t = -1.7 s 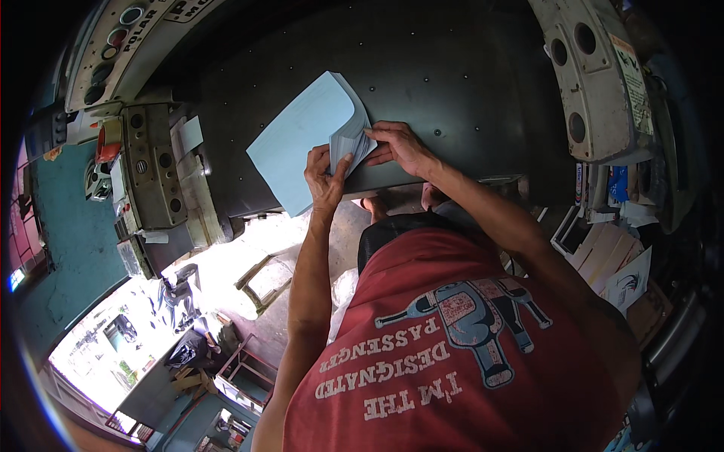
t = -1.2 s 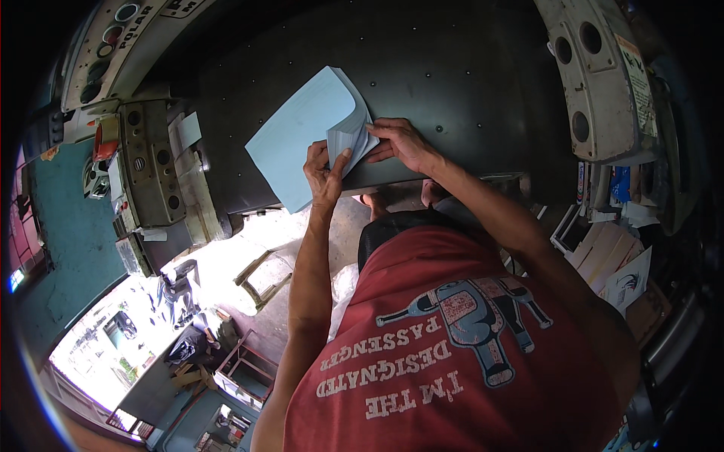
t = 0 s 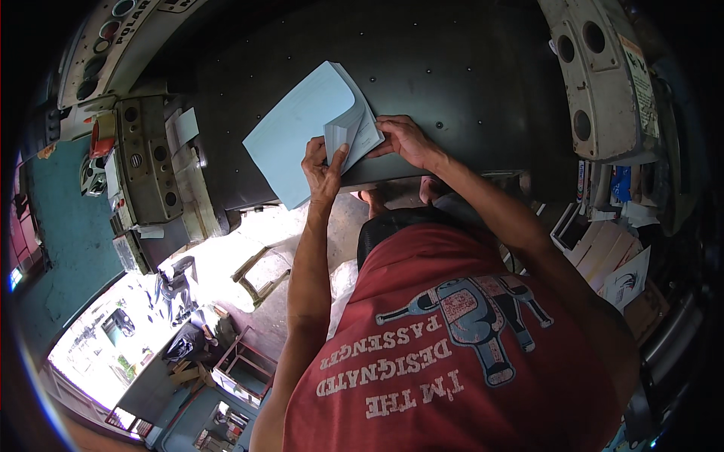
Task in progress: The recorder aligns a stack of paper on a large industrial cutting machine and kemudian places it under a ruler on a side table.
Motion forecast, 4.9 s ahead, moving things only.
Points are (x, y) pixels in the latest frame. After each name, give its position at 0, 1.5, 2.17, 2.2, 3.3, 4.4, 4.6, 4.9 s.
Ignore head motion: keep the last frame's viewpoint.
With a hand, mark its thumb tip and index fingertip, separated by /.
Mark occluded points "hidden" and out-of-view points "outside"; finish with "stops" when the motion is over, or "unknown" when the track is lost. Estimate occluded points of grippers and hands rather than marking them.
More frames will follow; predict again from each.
stack of light blue paper: (308, 130) (307, 130) (306, 130) (306, 131) (305, 130) (363, 115) (381, 104) (455, 34)
stack of light blue paper: hidden hidden hidden hidden hidden (294, 122) (299, 102) (323, 126)
left hand: (345, 147)/(340, 144) (347, 147)/(339, 140) (355, 148)/(361, 128) (356, 149)/(362, 129) (364, 151)/(360, 128) (321, 144)/(308, 111) (303, 141)/(291, 110) (366, 154)/(371, 124)
right hand: (379, 122)/(367, 130) (380, 125)/(363, 124) (365, 130)/(366, 115) (365, 129)/(366, 116) (378, 128)/(361, 119) (389, 119)/(383, 108) (436, 102)/(429, 89) (518, 72)/(516, 57)

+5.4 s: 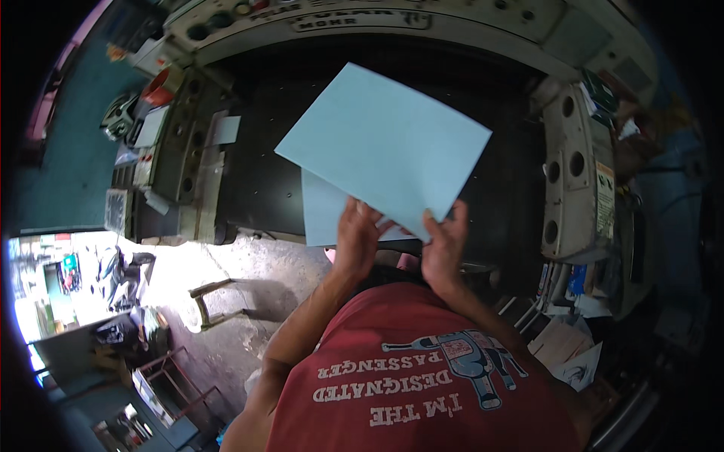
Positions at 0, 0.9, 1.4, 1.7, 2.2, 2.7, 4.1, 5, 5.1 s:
stack of light blue paper: (387, 145) (283, 146) (265, 132) (243, 122) (236, 138) (264, 127) (244, 114) (251, 139) (246, 136)
left hand: (362, 200)/(373, 183) (261, 148)/(257, 143) (238, 133)/(243, 141) (217, 153)/(216, 140) (212, 143)/(208, 130) (239, 148)/(233, 141) (217, 145)/(223, 141) (234, 148)/(234, 144) (234, 146)/(233, 143)
right hand: (429, 210)/(438, 199) (300, 139)/(308, 125) (287, 114)/(294, 115) (263, 133)/(279, 103) (263, 127)/(271, 107) (295, 145)/(304, 134) (272, 122)/(278, 119) (264, 147)/(270, 129) (256, 134)/(265, 96)

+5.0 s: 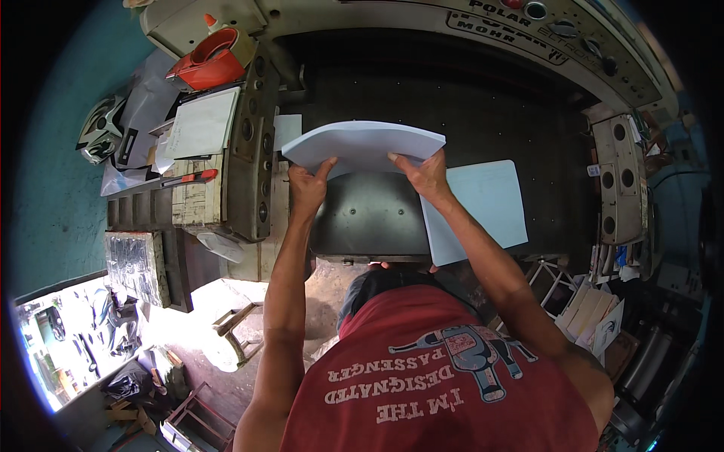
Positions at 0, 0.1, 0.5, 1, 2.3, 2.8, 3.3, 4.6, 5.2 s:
stack of light blue paper: (364, 146) (374, 143) (391, 128) (403, 117) (555, 191) (510, 179) (488, 202) (461, 214) (469, 211)
left hand: (333, 157)/(329, 152) (335, 154)/(332, 151) (330, 138)/(327, 129) (355, 130)/(350, 129) (537, 184)/(527, 170) (486, 198)/(473, 183) (492, 236)/(484, 232) (443, 232)/(430, 238) (462, 205)/(445, 183)
right hand: (391, 157)/(397, 136) (409, 143)/(432, 98) (435, 110)/(435, 102) (450, 120)/(451, 109) (581, 168)/(573, 151) (568, 164)/(553, 130) (517, 173)/(507, 166) (494, 201)/(491, 182) (484, 171)/(464, 138)

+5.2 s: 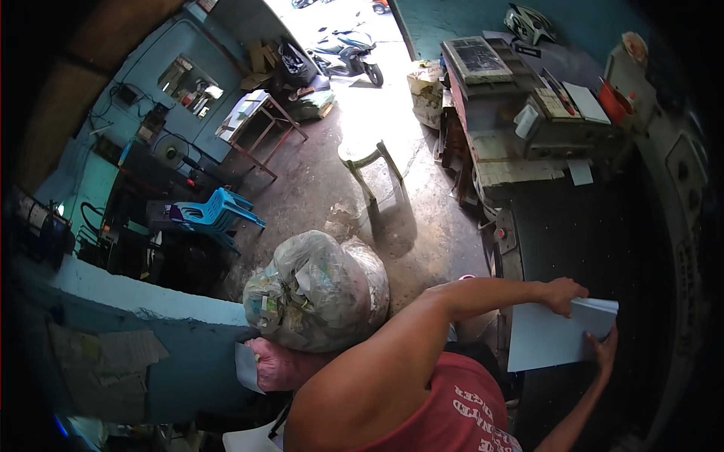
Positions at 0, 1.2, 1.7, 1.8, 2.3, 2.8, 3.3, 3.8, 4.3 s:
stack of light blue paper: (558, 332) (592, 337) (589, 330) (590, 331) (583, 340) (581, 338) (575, 335) (570, 332) (562, 343)
left hand: (569, 316)/(582, 297) (592, 294)/(596, 284) (578, 293)/(590, 283) (580, 293)/(593, 281) (574, 307)/(587, 297) (580, 305)/(592, 293) (552, 323)/(530, 325) (548, 320)/(546, 305) (566, 318)/(571, 301)
right hand: (589, 337)/(610, 311) (602, 373)/(598, 374) (583, 372)/(596, 376) (583, 374)/(596, 378) (578, 375)/(590, 382) (567, 370)/(576, 374) (561, 356)/(558, 357) (570, 358)/(568, 359) (588, 345)/(582, 349)

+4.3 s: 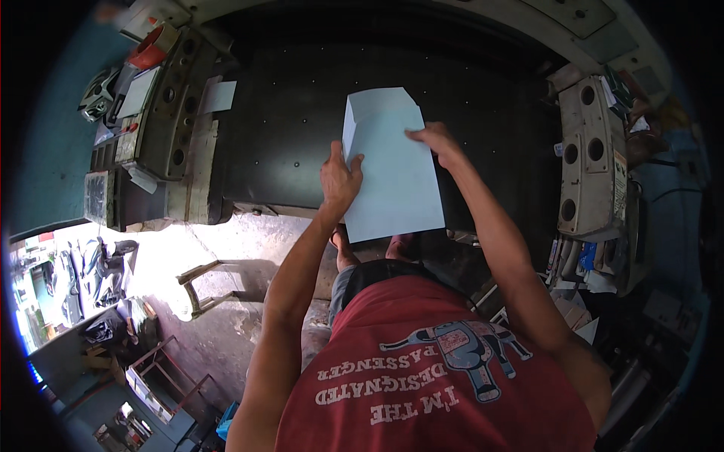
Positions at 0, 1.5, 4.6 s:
stack of light blue paper: (390, 166) (385, 142) (250, 155)
left hand: (360, 158)/(342, 150) (350, 155)/(327, 133) (249, 172)/(236, 166)
right hand: (404, 132)/(409, 135) (418, 146)/(431, 120) (248, 128)/(259, 111)

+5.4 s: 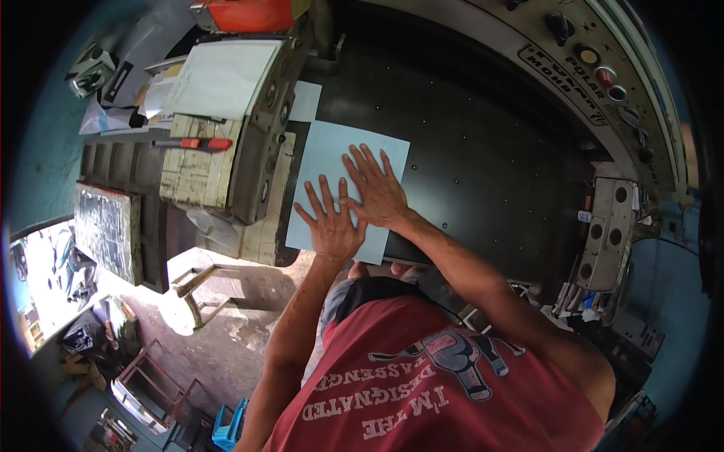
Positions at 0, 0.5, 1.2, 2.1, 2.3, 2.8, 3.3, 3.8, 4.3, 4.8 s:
left hand: (364, 215)/(343, 181) (378, 233)/(365, 186) (416, 232)/(425, 197) (500, 442)/(502, 451) (499, 437)/(500, 447) (503, 433)/(501, 445) (509, 437)/(501, 446) (503, 435)/(498, 444) (511, 446)/outside (505, 443)/outside
right hand: (343, 197)/(350, 155) (365, 126)/(375, 97) (497, 347)/(493, 344) (486, 446)/(479, 443) (488, 443)/(482, 441) (490, 439)/(486, 439) (492, 440)/(485, 440) (492, 436)/(485, 438) (492, 450)/(485, 451) (507, 446)/(508, 439)

